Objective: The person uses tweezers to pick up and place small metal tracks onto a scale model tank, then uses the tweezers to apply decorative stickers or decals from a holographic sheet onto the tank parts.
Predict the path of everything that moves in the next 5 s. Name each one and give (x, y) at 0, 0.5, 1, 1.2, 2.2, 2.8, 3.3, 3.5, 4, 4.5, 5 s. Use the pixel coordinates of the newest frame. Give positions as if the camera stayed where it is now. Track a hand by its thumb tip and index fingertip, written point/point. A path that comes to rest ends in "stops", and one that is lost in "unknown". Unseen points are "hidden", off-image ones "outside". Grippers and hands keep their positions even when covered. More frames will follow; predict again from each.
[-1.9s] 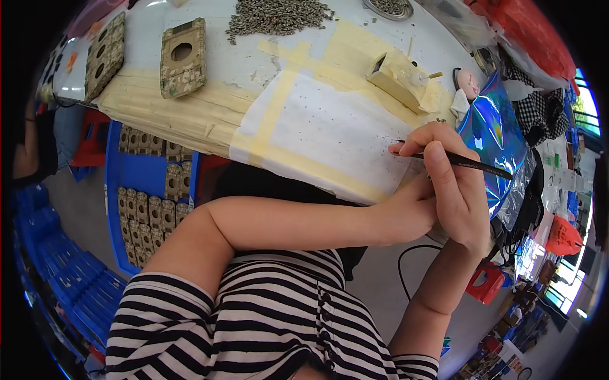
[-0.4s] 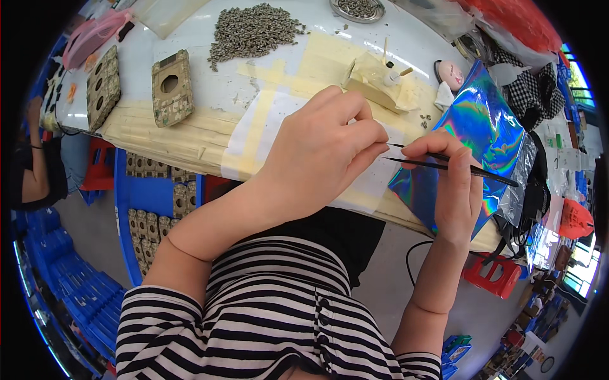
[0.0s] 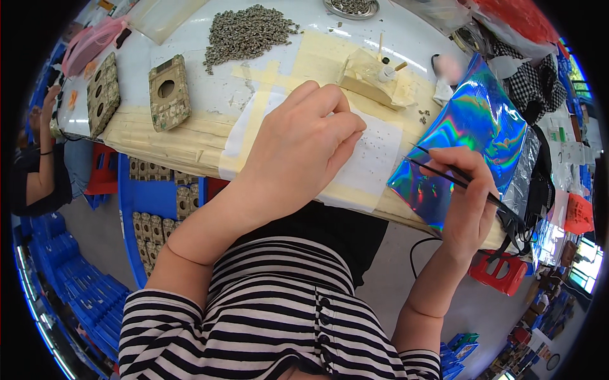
black tweezers: (464, 181) (459, 247) (442, 263) (442, 266) (455, 258) (456, 253) (455, 254) (452, 258) (487, 233) stops
blue holographic decal sheet: (468, 138) (470, 152) (470, 157) (461, 157) (480, 170) stops
left hand: (353, 136)/(354, 130) (378, 178)/(382, 167) (403, 213)/(422, 187) (393, 257)/(407, 237) (439, 197)/(445, 183) (437, 199)/(443, 181) (440, 200)/(446, 184) (439, 201)/(445, 181) (441, 201)/(445, 176) (440, 201)/(440, 172) (441, 201)/(439, 172)
right hand: (490, 177)/(436, 160) (437, 240)/(451, 220) (428, 232)/(444, 247) (440, 241)/(447, 252) (431, 242)/(464, 221) (434, 225)/(456, 215) (437, 225)/(454, 215) (435, 225)/(452, 215) (464, 229)/(468, 209) (462, 223)/(465, 208) (462, 220)/(463, 207)

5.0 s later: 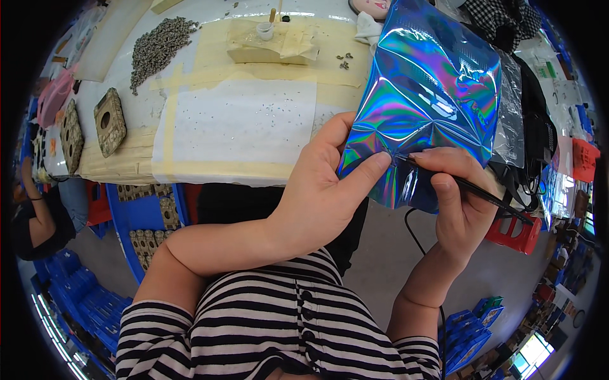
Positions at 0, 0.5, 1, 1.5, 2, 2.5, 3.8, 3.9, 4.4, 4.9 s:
black tweezers: (464, 185) (468, 177) (461, 209) (453, 219) (449, 219) (445, 223) (411, 231) (411, 231) (428, 234) (347, 82)
blue holographic decal sheet: (429, 105) (429, 106) (430, 107) (430, 107) (430, 107) (429, 107) (430, 101) (429, 101) (427, 100) (435, 78)
right hand: (422, 176)/(423, 159) (429, 171)/(423, 156) (416, 208)/(426, 166) (405, 211)/(421, 170) (399, 206)/(415, 170) (394, 206)/(411, 171) (376, 204)/(393, 179) (376, 204)/(393, 179) (385, 219)/(404, 183) (308, 110)/(315, 98)

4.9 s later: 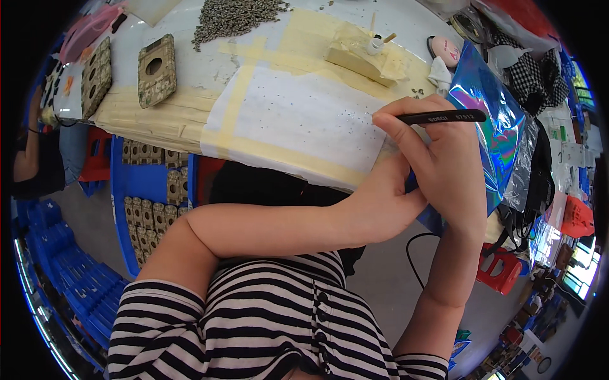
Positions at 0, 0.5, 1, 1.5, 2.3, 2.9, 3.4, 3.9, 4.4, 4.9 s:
black tweezers: (426, 118) (436, 130) (505, 208) (465, 249) (447, 256) (447, 257) (464, 251) (462, 251) (469, 210) (439, 125)
blue holographic decal sheet: (483, 133) (483, 122) (472, 146) (472, 148) (473, 148) (472, 147) (473, 148) (473, 149) (474, 136) (482, 117)
left hand: (436, 190)/(435, 157) (436, 192)/(442, 159) stops
right hand: (388, 129)/(393, 120) (388, 131)/(395, 118) (485, 188)/(481, 168) (438, 229)/(453, 204) (423, 223)/(443, 202) (421, 224)/(441, 204) (430, 230)/(450, 203) (430, 231)/(449, 204) (422, 181)/(435, 166) (387, 126)/(395, 118)

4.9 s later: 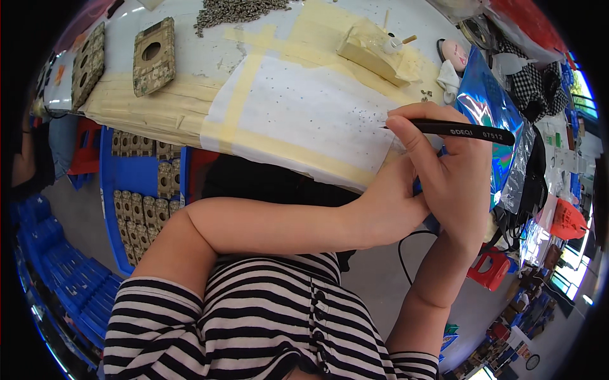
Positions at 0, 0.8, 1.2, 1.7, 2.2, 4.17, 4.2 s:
black tweezers: (449, 129) (455, 133) (449, 125) (447, 130) (459, 118) (441, 246) (437, 245)
blue holographic decal sheet: (488, 123) (491, 130) (489, 123) (487, 123) (490, 126) (476, 156) (476, 156)
left hand: (440, 191)/(446, 163) (443, 194)/(443, 150) (441, 193)/(437, 139) (438, 199)/(447, 153) (438, 200)/(445, 161) (393, 191)/(410, 178) (394, 195)/(414, 183)
right hand: (398, 126)/(405, 118) (406, 126)/(401, 122) (400, 123)/(393, 120) (389, 136)/(390, 127) (426, 115)/(407, 115) (424, 224)/(446, 212) (418, 223)/(441, 209)

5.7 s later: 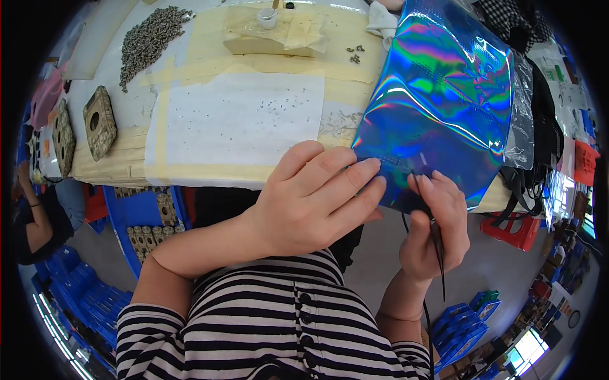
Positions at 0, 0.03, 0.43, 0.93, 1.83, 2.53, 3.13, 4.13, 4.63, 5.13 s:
black tweezers: (434, 228) (442, 242) (422, 241) (430, 258) (443, 234) (442, 238) (442, 242) (429, 247) (473, 253) (467, 252)
blue holographic decal sheet: (440, 109) (440, 109) (443, 112) (451, 112) (449, 115) (448, 116) (447, 116) (449, 115) (468, 94) (464, 86)
left hand: (367, 209)/(375, 182) (365, 209)/(374, 183) (363, 212)/(384, 187) (409, 181)/(415, 148) (395, 173)/(405, 146) (395, 176)/(403, 143) (395, 178)/(403, 141) (395, 168)/(400, 131) (351, 105)/(395, 135) (258, 108)/(242, 41)
right hand: (393, 204)/(415, 184) (395, 210)/(417, 194) (409, 202)/(419, 226) (412, 228)/(426, 245) (406, 204)/(428, 182) (406, 205)/(425, 184) (404, 208)/(420, 186) (387, 223)/(414, 226) (460, 184)/(474, 216) (459, 184)/(473, 213)

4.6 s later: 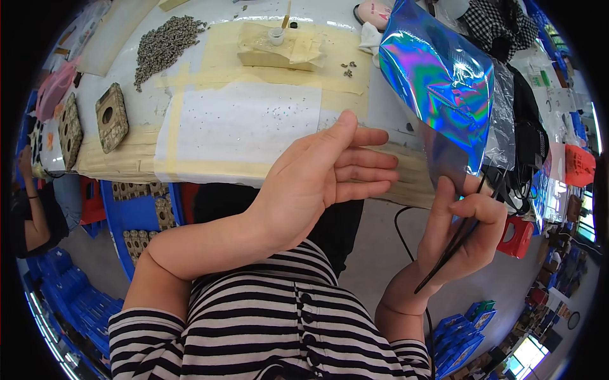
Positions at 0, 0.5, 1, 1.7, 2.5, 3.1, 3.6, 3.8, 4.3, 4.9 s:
black tweezers: (458, 239) (452, 239) (418, 239) (423, 222) (422, 215) (413, 223) (409, 218) (385, 145) (361, 124) (358, 120)
blue holographic decal sheet: (445, 100) (441, 93) (428, 104) (424, 110) (422, 112) (421, 112) (420, 105) (419, 85) (422, 78) (411, 72)
left hand: (343, 110)/(382, 139) (264, 113)/(253, 55) (337, 132)/(364, 135) (366, 163)/(375, 134) (365, 163)/(374, 137) (365, 161)/(375, 135) (368, 165)/(382, 137) (360, 169)/(374, 150) (369, 171)/(378, 147) (373, 171)/(381, 139)
right hand: (441, 178)/(456, 204) (441, 178)/(455, 203) (397, 192)/(413, 214) (386, 196)/(405, 173) (383, 191)/(400, 169) (377, 193)/(393, 171) (367, 188)/(381, 163) (327, 134)/(332, 114) (308, 121)/(318, 109) (311, 115)/(317, 114)

